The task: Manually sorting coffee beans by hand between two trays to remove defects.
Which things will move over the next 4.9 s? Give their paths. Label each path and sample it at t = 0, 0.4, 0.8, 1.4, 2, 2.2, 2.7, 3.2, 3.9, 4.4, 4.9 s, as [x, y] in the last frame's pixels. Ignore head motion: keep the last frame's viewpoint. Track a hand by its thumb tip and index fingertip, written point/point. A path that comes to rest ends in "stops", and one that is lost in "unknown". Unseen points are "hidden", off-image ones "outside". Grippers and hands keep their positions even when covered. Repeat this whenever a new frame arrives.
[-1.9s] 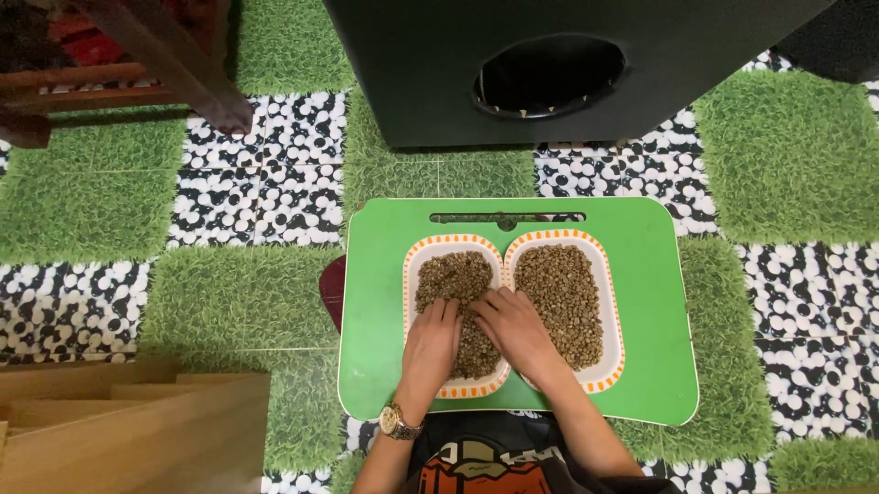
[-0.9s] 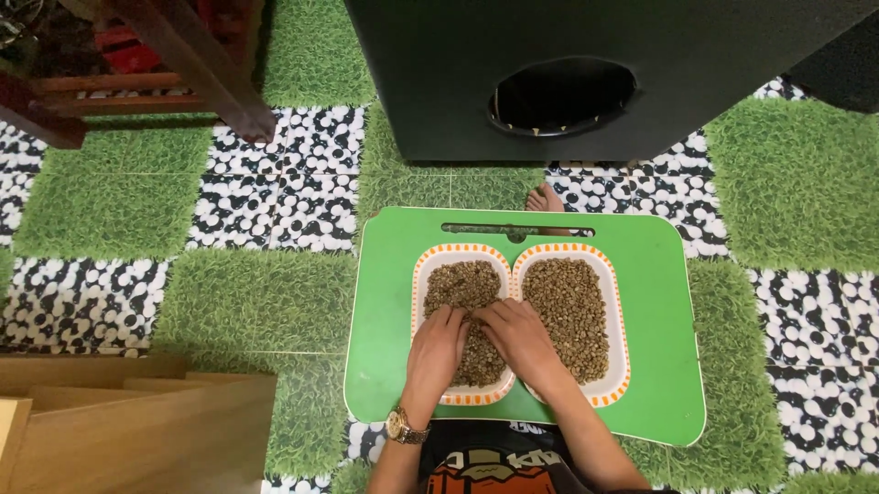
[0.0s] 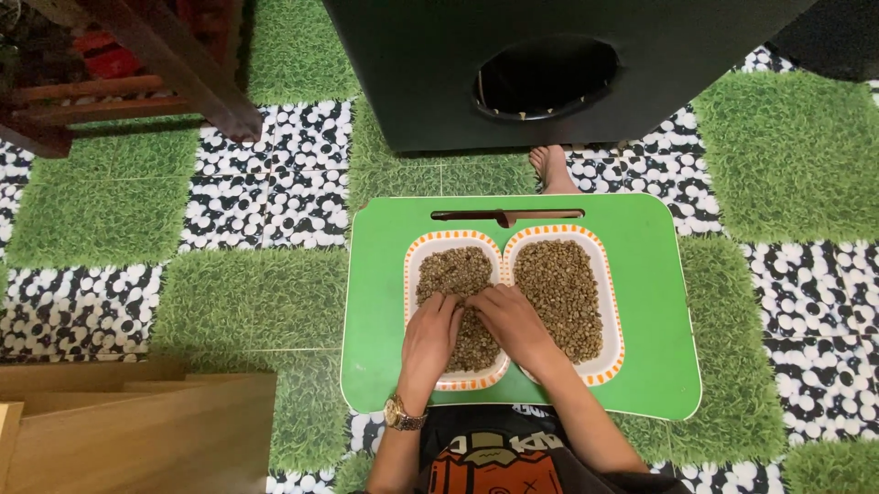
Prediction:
left hand: [461, 306]/[460, 303] [463, 309]/[462, 304] [462, 310]/[461, 311] [459, 316]/[458, 316] [458, 319]/[462, 315] [457, 320]/[462, 315] [454, 320]/[460, 313] [455, 319]/[459, 312] [495, 341]/[498, 338] stops
right hand: [476, 309]/[469, 301] [476, 312]/[469, 307] [480, 317]/[469, 313] [540, 325]/[528, 316] [565, 323]/[556, 314] [564, 323]/[556, 315] [559, 323]/[552, 314] [557, 324]/[552, 313] [512, 347]/[510, 336] [504, 346]/[506, 343] [505, 345]/[507, 343]

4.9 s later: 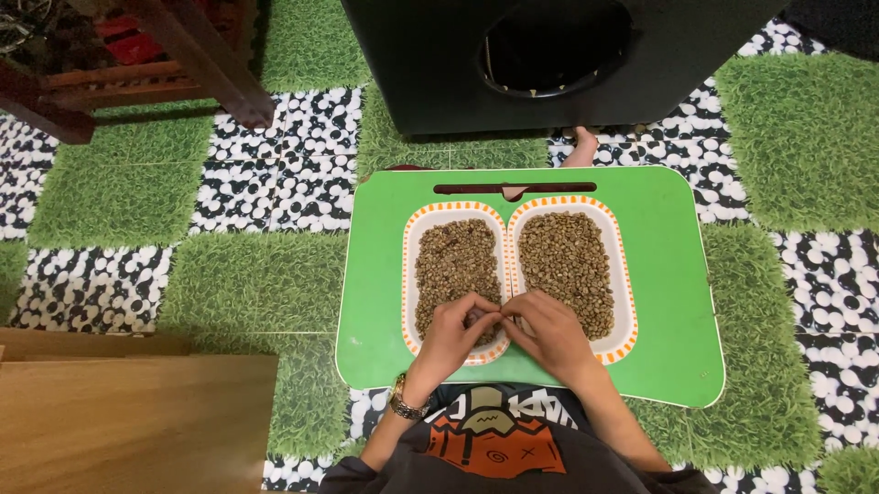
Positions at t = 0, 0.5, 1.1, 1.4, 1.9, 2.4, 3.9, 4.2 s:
left hand: [497, 316]/[499, 314] [498, 317]/[501, 316] [505, 324]/[504, 318] [504, 325]/[502, 325] [504, 320]/[496, 322] [491, 318]/[482, 299] [488, 308]/[483, 310] [502, 321]/[499, 323]
right hand: [501, 316]/[503, 313] [557, 302]/[559, 301] [520, 320]/[522, 315] [501, 327]/[505, 323] [516, 323]/[515, 320] [558, 305]/[557, 304] [522, 320]/[526, 313] [508, 328]/[509, 321]

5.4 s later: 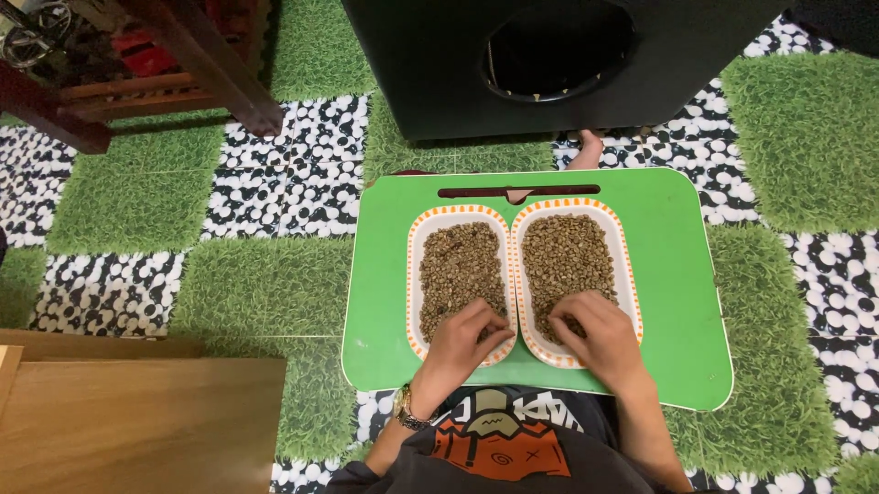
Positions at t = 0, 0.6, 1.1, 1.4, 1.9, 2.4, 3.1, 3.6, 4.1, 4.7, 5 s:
left hand: [509, 330]/[503, 328] [512, 333]/[499, 337] [504, 322]/[496, 306] [501, 321]/[495, 310] [500, 316]/[496, 316] stops
right hand: [551, 317]/[552, 314] [506, 337]/[508, 336] [546, 314]/[548, 310] [547, 313]/[549, 309] [545, 314]/[546, 310] [518, 325]/[519, 316] [501, 324]/[507, 320] [498, 324]/[505, 321] [499, 323]/[509, 324] [503, 325]/[508, 321] [530, 317]/[535, 315]

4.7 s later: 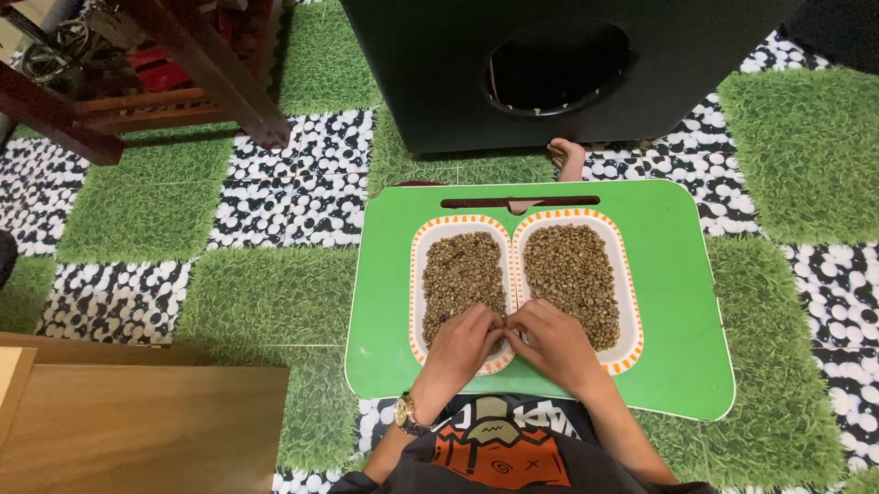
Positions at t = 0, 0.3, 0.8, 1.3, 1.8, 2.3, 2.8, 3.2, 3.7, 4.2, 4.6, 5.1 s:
left hand: [503, 326]/[496, 329] [501, 323]/[494, 328] [503, 326]/[501, 332] [504, 333]/[496, 337] [497, 337]/[490, 318] [492, 330]/[488, 325] [493, 330]/[488, 332] [496, 335]/[493, 338] [493, 340]/[492, 338] [491, 341]/[494, 341] [491, 336]/[493, 338] [486, 342]/[486, 337]
right hand: [507, 333]/[512, 329] [534, 326]/[539, 323] [526, 334]/[528, 328] [502, 341]/[506, 338] [551, 323]/[550, 318] [554, 322]/[552, 316] [507, 341]/[508, 333] [499, 341]/[501, 338] [497, 341]/[502, 338] [496, 341]/[501, 339] [495, 338]/[501, 335] [494, 343]/[496, 333]

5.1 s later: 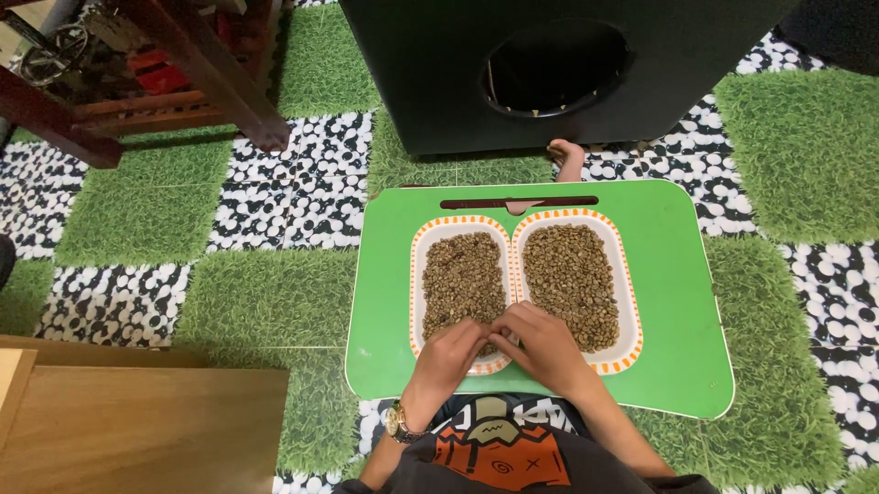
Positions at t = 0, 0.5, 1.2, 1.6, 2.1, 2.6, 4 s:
left hand: [485, 339]/[485, 334] [515, 327]/[520, 331] [559, 354]/[562, 352] [554, 362]/[558, 351] [549, 366]/[558, 352] [546, 318]/[556, 313] [546, 316]/[536, 319]
right hand: [493, 340]/[495, 330] [530, 332]/[528, 326] [564, 327]/[548, 307] [521, 400]/[511, 357] [505, 386]/[502, 352] [547, 312]/[553, 295] [544, 313]/[546, 313]

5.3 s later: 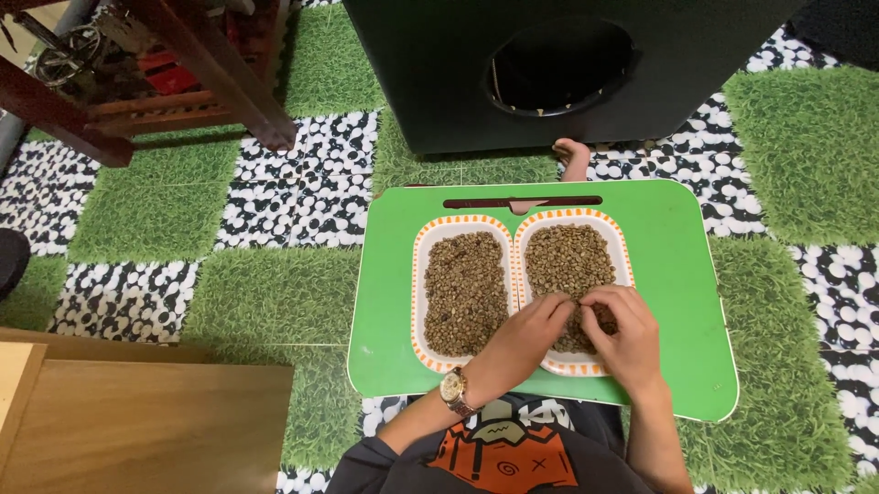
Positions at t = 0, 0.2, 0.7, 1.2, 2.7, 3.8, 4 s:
left hand: [562, 328]/[570, 303] [538, 321]/[535, 292] [483, 332]/[473, 311] [478, 315]/[480, 311] [484, 312]/[489, 310] [503, 329]/[514, 314] [509, 329]/[516, 314]
right hand: [586, 305]/[583, 303] [578, 307]/[577, 304] [564, 310]/[568, 305] [560, 311]/[563, 308] [559, 314]/[560, 310] [512, 331]/[503, 327] [515, 331]/[511, 326]

